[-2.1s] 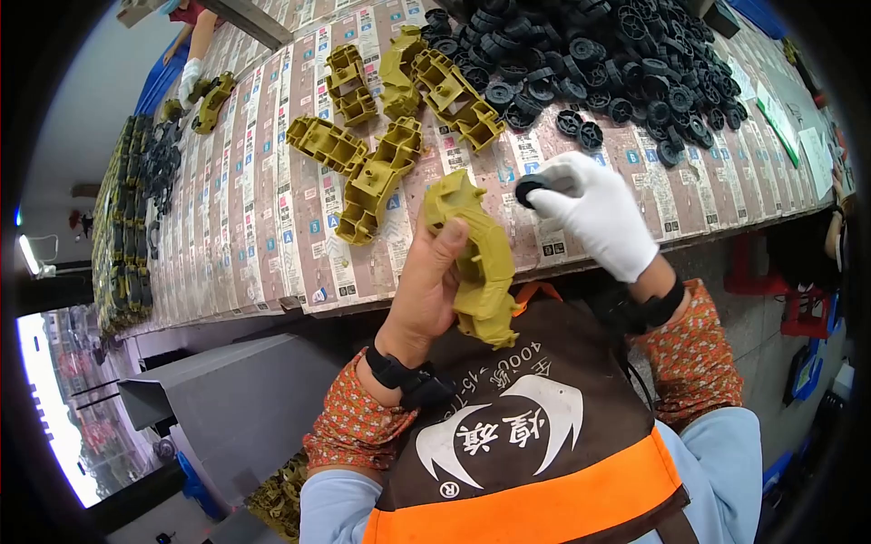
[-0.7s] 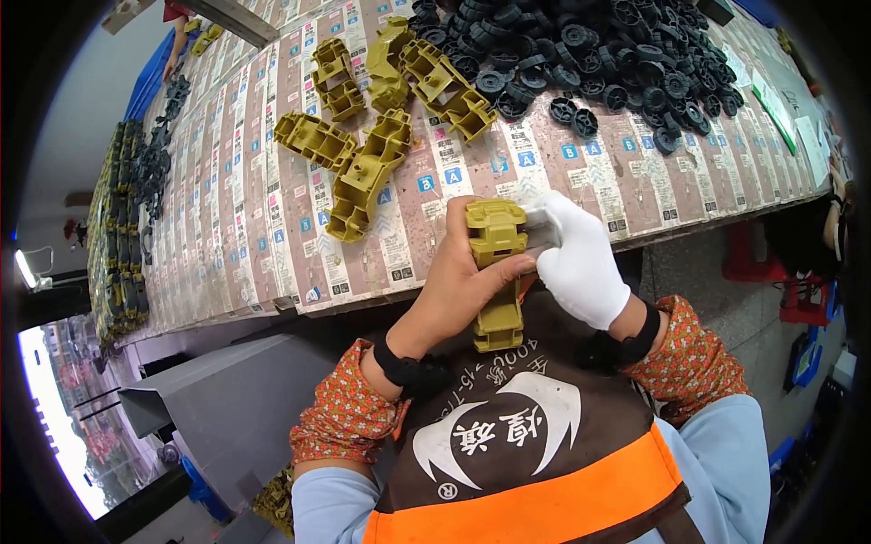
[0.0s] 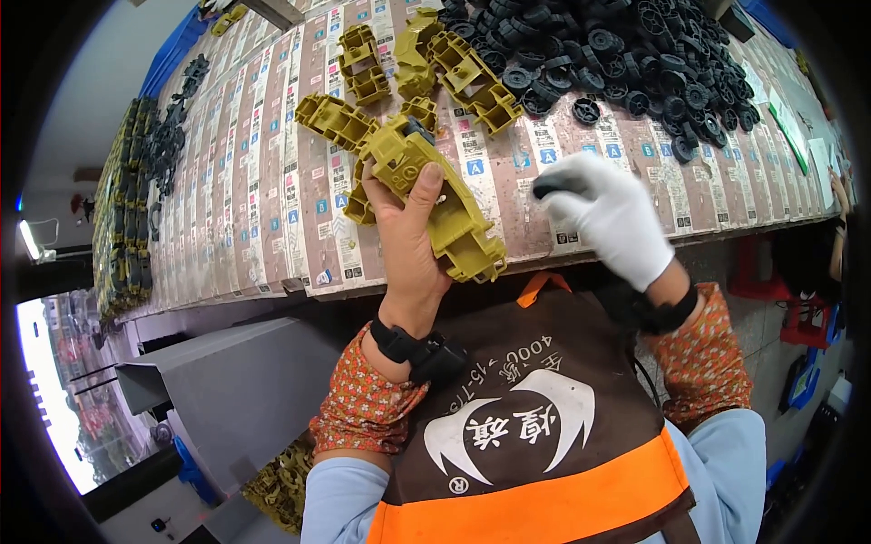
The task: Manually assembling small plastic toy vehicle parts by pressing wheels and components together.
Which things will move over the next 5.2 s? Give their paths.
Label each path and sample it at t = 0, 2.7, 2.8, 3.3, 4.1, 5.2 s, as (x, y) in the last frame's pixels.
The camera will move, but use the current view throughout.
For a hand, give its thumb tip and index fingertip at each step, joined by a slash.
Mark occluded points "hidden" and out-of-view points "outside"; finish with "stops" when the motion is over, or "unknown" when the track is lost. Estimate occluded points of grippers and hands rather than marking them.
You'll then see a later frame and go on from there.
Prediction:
olive yellow toy car body: (435, 201) (479, 214) (489, 214) (501, 228) (467, 211) (437, 195)
black plastic wheel: (419, 131) hidden hidden (462, 205) (419, 178) hidden
black plastic wheel: (585, 112) (534, 147) (533, 151) (525, 181) (468, 160) (432, 135)
black plastic wheel: (536, 102) (536, 102) (536, 102) (536, 102) (541, 102) (517, 235)
left hand: (436, 169)/(402, 146) (468, 184)/(475, 170) (478, 189)/(474, 169) (523, 223)/(467, 162) (478, 191)/(431, 147) (436, 163)/(416, 146)
right hand: (551, 200)/(548, 179) (545, 153)/(548, 129) (538, 159)/(538, 136) (532, 201)/(524, 173) (554, 88)/(552, 73) (527, 245)/(504, 208)

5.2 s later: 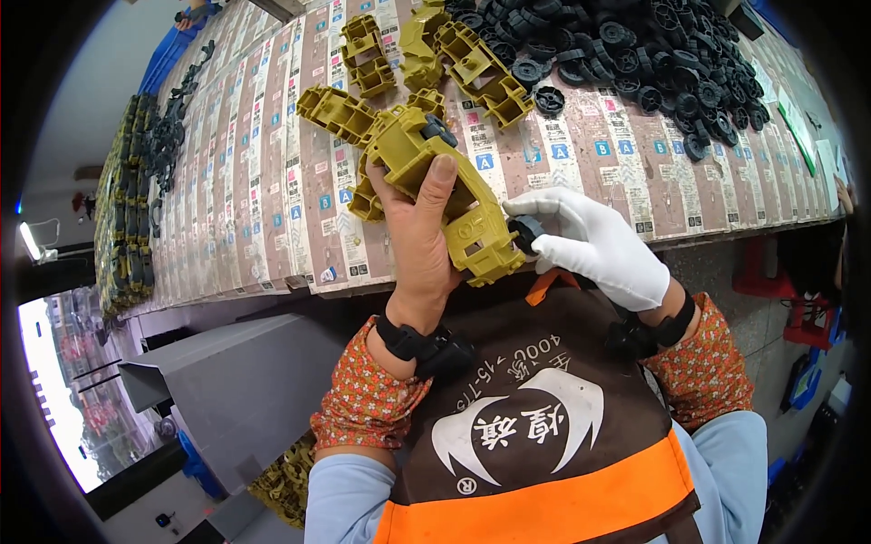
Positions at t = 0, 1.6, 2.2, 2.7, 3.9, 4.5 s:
olive yellow toy car body: (446, 197) (205, 87) (222, 27) stops
olive yellow toy car body: (367, 56) (367, 56) (352, 40) (306, 104) (464, 245) (469, 251)
black plastic wheel: (548, 101) (548, 101) (548, 101) (546, 98) (491, 198) (503, 187)
left hand: (442, 159)/(421, 141) (179, 111)/(206, 110) (367, 34)/(329, 16) (238, 101)/(326, 51) (458, 206)/(455, 175) (449, 216)/(470, 203)
right hand: (537, 244)/(512, 205) (580, 219)/(550, 199) (608, 181)/(589, 160) (549, 102)/(559, 91) (499, 230)/(506, 196) (507, 205)/(508, 178)

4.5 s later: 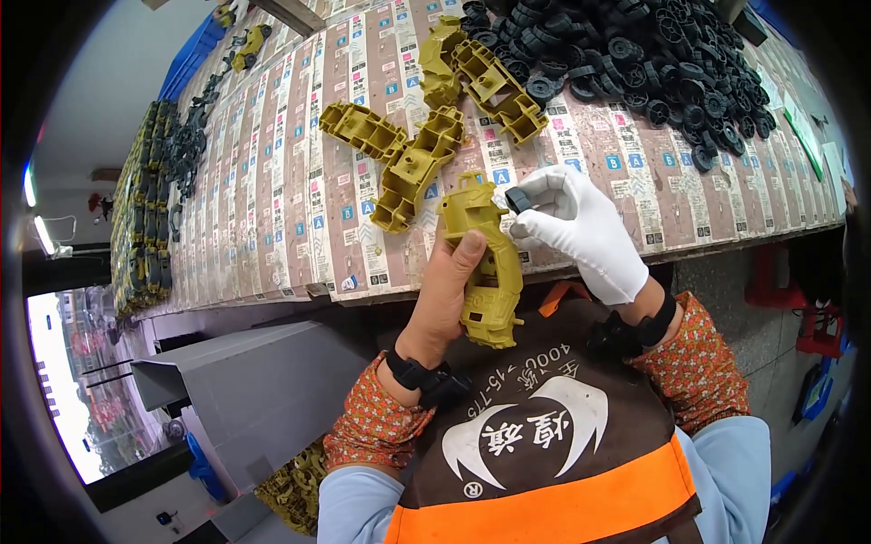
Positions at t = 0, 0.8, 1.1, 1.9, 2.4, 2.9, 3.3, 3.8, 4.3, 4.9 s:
olive yellow toy car body: (486, 261) (513, 255) (482, 232) (434, 202) (437, 208) (452, 198) (522, 234) (477, 191) (473, 226) (478, 239)
black plastic wheel: (519, 200) (533, 223) (486, 172) (417, 138) (422, 142) hidden hidden hidden hidden hidden
black plastic wheel: (540, 88) (540, 88) (539, 88) (517, 223) (515, 225) hidden hidden hidden hidden hidden
black plastic wheel: hidden hidden hidden hidden hidden hidden hidden hidden (603, 79) (573, 125)
left hand: (467, 228)/(487, 215) (538, 248)/(495, 196) (493, 203)/(468, 175) (429, 165)/(408, 146) (439, 174)/(403, 153) (482, 186)/(412, 154) (553, 247)/(520, 164) (441, 184)/(431, 150) (447, 190)/(448, 161) (460, 186)/(456, 153)
right hand: (523, 217)/(524, 192) (563, 257)/(530, 189) (558, 101)/(536, 85) (527, 226)/(502, 197) (529, 221)/(506, 199) (544, 283)/(509, 211) (548, 209)/(531, 140) (581, 200)/(577, 178) (607, 82)/(606, 75) (608, 159)/(595, 134)

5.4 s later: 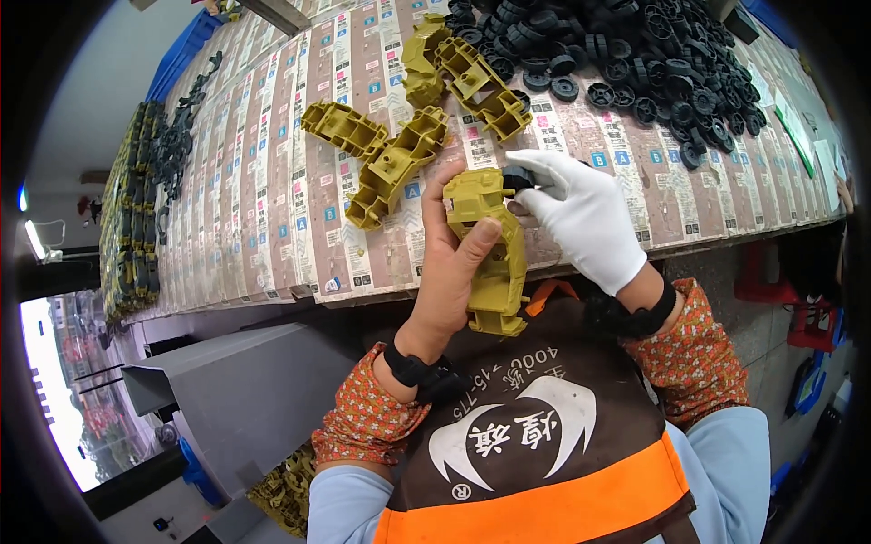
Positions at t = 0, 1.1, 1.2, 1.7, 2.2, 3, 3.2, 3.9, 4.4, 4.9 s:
olive yellow toy car body: (490, 253) (464, 230) (453, 227) (435, 201) (430, 201) (244, 135) (217, 101) (217, 96) stops
olive yellow toy car body: (344, 129) (344, 129) (344, 129) (344, 129) (344, 129) (344, 129) (344, 129) (236, 91) (458, 213) (491, 240)
black plastic wheel: hidden (414, 178) (411, 177) (390, 173) (368, 169) hidden hidden hidden hidden hidden
black plastic wheel: (517, 178) (477, 163) (460, 152) (418, 129) (418, 133) hidden hidden hidden hidden hidden
black plastic wheel: hidden (578, 175) (576, 176) (506, 210) (491, 226) hidden hidden hidden hidden hidden
black plastic wheel: hidden hidden hidden hidden hidden hidden hidden (621, 95) (590, 101) (525, 175)
left hand: (494, 216)/(459, 166) (483, 212)/(415, 148) (457, 200)/(407, 152) (418, 173)/(396, 148) (440, 180)/(357, 146) (254, 136)/(233, 129) (209, 104)/(205, 112) (233, 98)/(240, 71) (448, 201)/(467, 158) (492, 214)/(476, 175)
right hand: (522, 195)/(511, 160) (590, 156)/(584, 136) (590, 161)/(588, 140) (510, 217)/(510, 191) (521, 253)/(500, 214) (564, 219)/(534, 202) (581, 225)/(554, 204) (634, 119)/(630, 108) (594, 104)/(598, 93) (526, 189)/(516, 160)

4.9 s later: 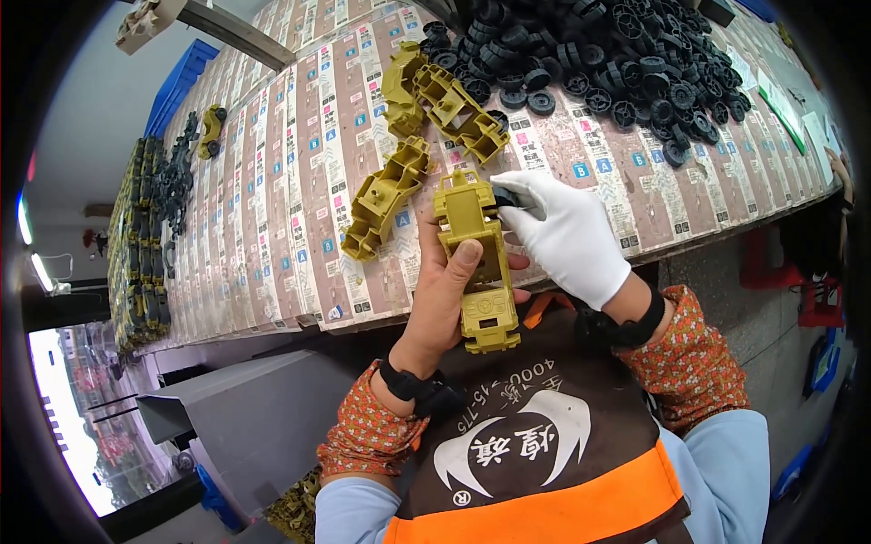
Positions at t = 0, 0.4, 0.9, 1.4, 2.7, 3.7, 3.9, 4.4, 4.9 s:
olive yellow toy car body: (478, 262) (484, 269) (489, 280) (502, 287) (501, 301) (425, 228) (420, 231) (426, 236) (427, 240)
black plastic wheel: (506, 196) (508, 215) (515, 229) (521, 234) (514, 259) (402, 174) (399, 177) (404, 182) hidden
black plastic wheel: (497, 121) (497, 121) (497, 121) (497, 121) (497, 121) (497, 231) (496, 239) (499, 241) hidden
left hand: (475, 237)/(461, 200) (486, 254)/(459, 208) (493, 264)/(478, 224) (509, 279)/(492, 240) (516, 291)/(494, 247) (440, 213)/(424, 198) (443, 218)/(415, 203) (450, 223)/(415, 204) (457, 236)/(400, 215)
right hand: (508, 209)/(497, 181) (528, 229)/(505, 202) (533, 236)/(518, 216) (531, 249)/(518, 228) (539, 254)/(520, 242) (505, 243)/(497, 215) (508, 254)/(497, 223) (509, 253)/(499, 222) (527, 276)/(496, 249)

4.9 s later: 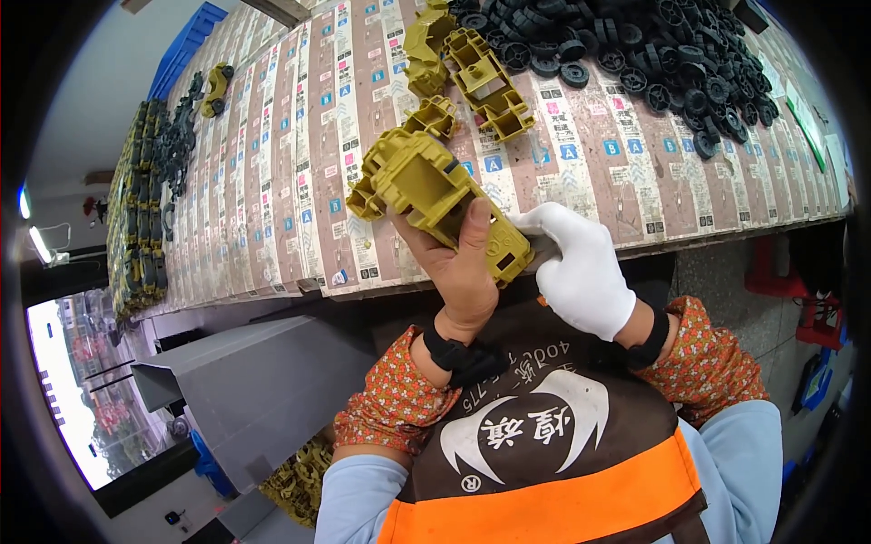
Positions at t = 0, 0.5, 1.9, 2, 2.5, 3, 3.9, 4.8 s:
olive yellow toy car body: (449, 204) (537, 241) (514, 219) (515, 221) (502, 228) (506, 240) (534, 261) (503, 246)
black plastic wheel: hidden hidden (505, 274) (505, 277) (491, 285) (485, 303) hidden hidden
black plastic wheel: hidden hidden (464, 172) (465, 172) (454, 176) (471, 185) (505, 204) hidden
black plastic wheel: hidden hidden hidden hidden (653, 149) (631, 148) (553, 200) (524, 176)
left hand: (482, 202)/(420, 176) (503, 235)/(502, 156) (505, 184)/(513, 163) (503, 185)/(513, 165) (486, 186)/(504, 158) (460, 177)/(527, 183) (531, 219)/(502, 165) (520, 219)/(496, 175)
right hand: (551, 252)/(520, 220) (584, 207)/(566, 167) (635, 98)/(631, 82) (637, 77)/(636, 61) (653, 143)/(653, 125) (634, 165)/(629, 138) (571, 240)/(557, 181) (612, 154)/(612, 132)

